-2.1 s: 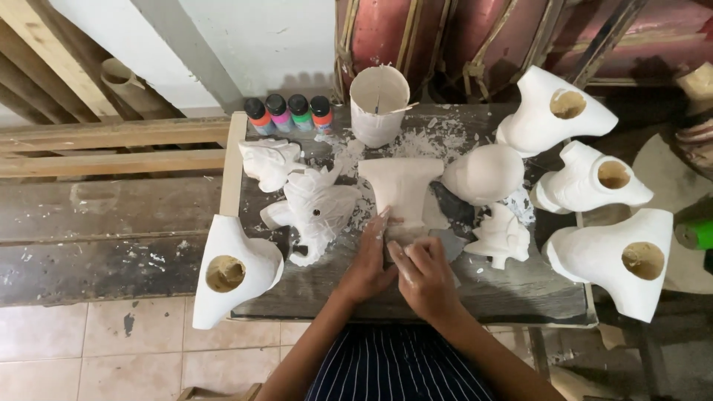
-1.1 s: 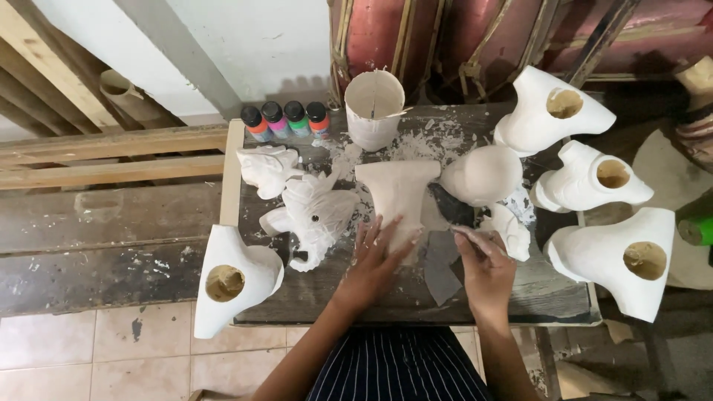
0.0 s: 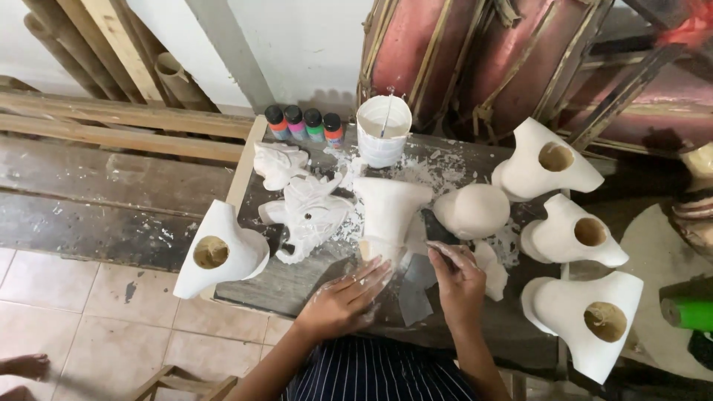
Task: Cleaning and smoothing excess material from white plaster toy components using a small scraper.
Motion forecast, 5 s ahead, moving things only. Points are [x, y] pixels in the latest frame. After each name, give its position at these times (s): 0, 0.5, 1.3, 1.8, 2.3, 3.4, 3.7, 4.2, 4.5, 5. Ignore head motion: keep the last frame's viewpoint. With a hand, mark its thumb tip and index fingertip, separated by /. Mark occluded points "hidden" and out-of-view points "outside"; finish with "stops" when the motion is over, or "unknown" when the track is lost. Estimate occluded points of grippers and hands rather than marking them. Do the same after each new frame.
off-white plaster puppet torso: [388, 216] [388, 216] [388, 216] [388, 216] [385, 215] [396, 225] [394, 226] [412, 232] [417, 218] [419, 208]
left hand: [378, 309]/[389, 277] [391, 311]/[391, 255] [407, 246]/[379, 204] [360, 288]/[391, 246] [407, 244]/[376, 207] [342, 245]/[381, 219] [334, 237]/[378, 232] [359, 245]/[390, 238] [406, 274]/[379, 214] [405, 197]/[419, 218]
right hand: [432, 254]/[430, 244] [435, 255]/[431, 244] [430, 253]/[425, 242] [429, 248]/[428, 238] [430, 249]/[431, 239] [435, 255]/[432, 244] [442, 255]/[442, 249] [462, 219]/[446, 201] [475, 194]/[457, 177] [489, 165]/[484, 154]

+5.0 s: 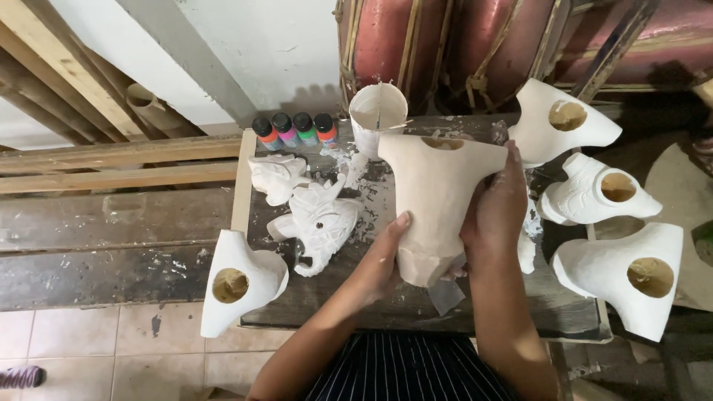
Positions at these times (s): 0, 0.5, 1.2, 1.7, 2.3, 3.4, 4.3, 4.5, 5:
off-white plaster puppet torso: [436, 200] [404, 173] [401, 179] [398, 177] [398, 178] [391, 175] [392, 175] [399, 170] [394, 169]
small dark gray scraper piece: hidden [471, 225] [445, 234] [437, 234] [445, 229] [434, 233] [428, 234] [438, 231] [440, 228]
left hand: [426, 199]/[439, 212] [405, 199]/[419, 176] [404, 205]/[428, 188] [397, 200]/[427, 212] [398, 204]/[431, 207] [394, 203]/[422, 222] [392, 200]/[425, 187] [399, 203]/[422, 182] [401, 195]/[423, 187]
right hand: [506, 145]/[495, 133] [481, 235]/[490, 225] [463, 242]/[445, 236] [454, 244]/[441, 240] [465, 237]/[447, 230] [454, 245]/[436, 237] [444, 244]/[432, 237] [441, 241]/[443, 238] [448, 231]/[436, 232]

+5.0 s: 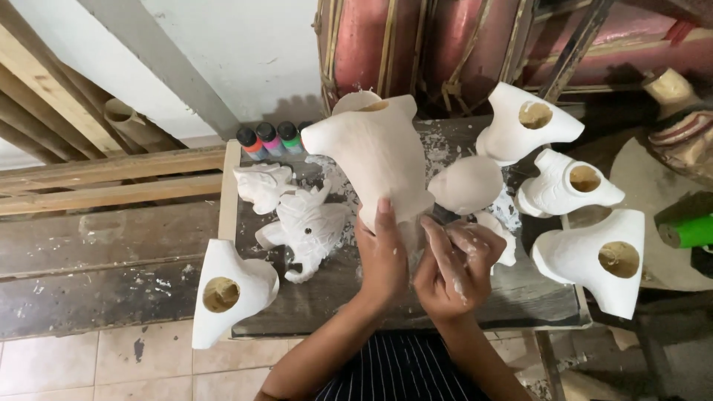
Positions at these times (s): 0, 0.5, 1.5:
small dark gray scraper piece: [424, 218] [428, 215] [439, 204]
right hand: [432, 221]/[421, 222] [436, 222]/[426, 219] [442, 212]/[433, 209]

